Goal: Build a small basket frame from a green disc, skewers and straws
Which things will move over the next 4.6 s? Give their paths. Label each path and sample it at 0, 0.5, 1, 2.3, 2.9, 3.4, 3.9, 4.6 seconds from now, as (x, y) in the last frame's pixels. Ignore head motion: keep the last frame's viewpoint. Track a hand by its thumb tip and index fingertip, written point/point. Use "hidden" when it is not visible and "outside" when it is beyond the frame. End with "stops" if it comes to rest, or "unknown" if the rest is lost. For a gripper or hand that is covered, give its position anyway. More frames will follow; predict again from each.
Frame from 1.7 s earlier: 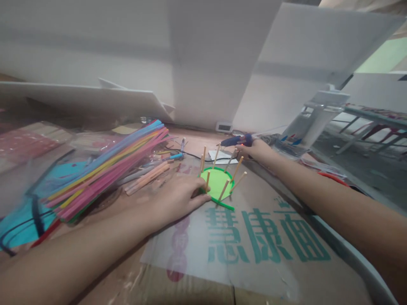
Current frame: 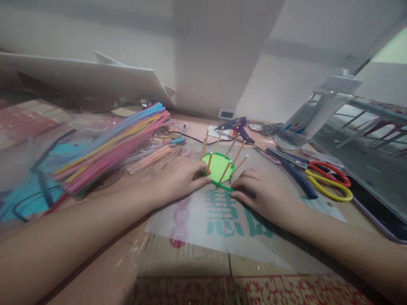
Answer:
left hand: (211, 179)/(206, 177) (210, 179)/(206, 176) (210, 178)/(206, 176) (213, 181)/(214, 176) (204, 171)/(207, 167) (209, 180)/(211, 177) (214, 179)/(211, 177) (212, 179)/(210, 176)
right hand: (232, 194)/(233, 192) (233, 183)/(232, 184) (232, 180)/(234, 180) (227, 182)/(227, 174) (225, 188)/(222, 184) (230, 183)/(230, 186) (229, 181)/(230, 184) (227, 183)/(228, 175)

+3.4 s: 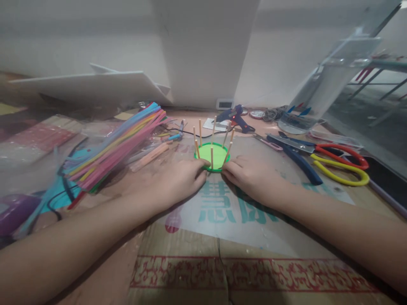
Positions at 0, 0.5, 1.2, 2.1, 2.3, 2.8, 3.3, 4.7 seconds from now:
left hand: (204, 172)/(207, 170) (208, 171)/(207, 169) (207, 171)/(206, 169) (208, 173)/(205, 169) (210, 172)/(206, 168) (210, 171)/(205, 169) (208, 173)/(206, 169) (202, 175)/(199, 172)
right hand: (225, 174)/(226, 177) (224, 172)/(227, 175) (222, 174)/(223, 166) (223, 171)/(223, 171) (223, 170)/(223, 169) (223, 168)/(221, 164) stops

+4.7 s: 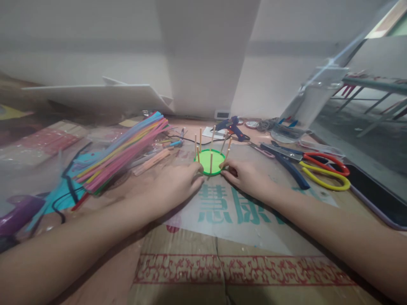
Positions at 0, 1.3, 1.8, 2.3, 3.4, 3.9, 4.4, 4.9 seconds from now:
left hand: (202, 179)/(199, 176) (207, 176)/(208, 174) (208, 175)/(208, 173) (210, 170)/(210, 168) (209, 175)/(208, 173) stops

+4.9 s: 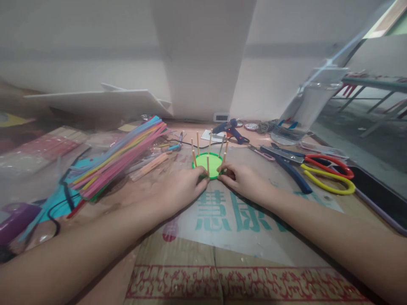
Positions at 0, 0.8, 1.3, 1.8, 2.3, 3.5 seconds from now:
green disc basket frame with skewers: (208, 165) (208, 166) (208, 166) (208, 166) (210, 167) (210, 157)
left hand: (205, 179)/(205, 177) (204, 178)/(206, 177) (194, 165)/(189, 174) (189, 165)/(190, 163) (205, 183)/(206, 180) (199, 166)/(202, 162)
right hand: (219, 177)/(217, 173) (219, 178)/(216, 173) (237, 166)/(232, 161) (232, 164)/(228, 155) (223, 183)/(220, 181) (259, 145)/(258, 147)

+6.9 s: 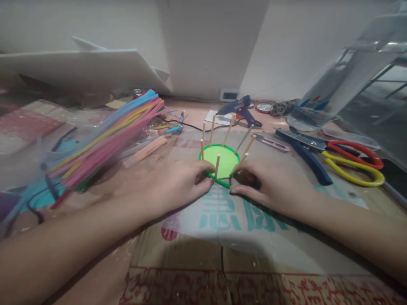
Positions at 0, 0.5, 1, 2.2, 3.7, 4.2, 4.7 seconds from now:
scissors with red and yellow handles: (335, 153) (335, 153) (335, 153) (335, 153) hidden (323, 148) (337, 146)
left hand: (209, 179)/(214, 173) (210, 180)/(212, 175) (211, 180)/(211, 176) (214, 180)/(213, 177) (204, 177)/(207, 177) unknown
right hand: (231, 188)/(234, 176) (228, 179)/(228, 175) (231, 180)/(229, 175) (237, 182)/(232, 183) (301, 155)/(294, 152) (318, 151)/(311, 141) (332, 147)/(324, 135)

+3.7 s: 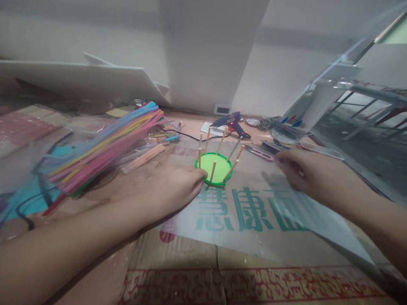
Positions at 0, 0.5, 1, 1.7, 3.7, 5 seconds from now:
green disc basket frame with skewers: (214, 168) (215, 165) (216, 163) (215, 153) (216, 168) (219, 169)
scissors with red and yellow handles: hidden (300, 158) (311, 157) hidden (295, 161) (300, 163)
right hand: (282, 164)/(277, 161) (297, 161)/(291, 153) (307, 158)/(301, 148) unknown

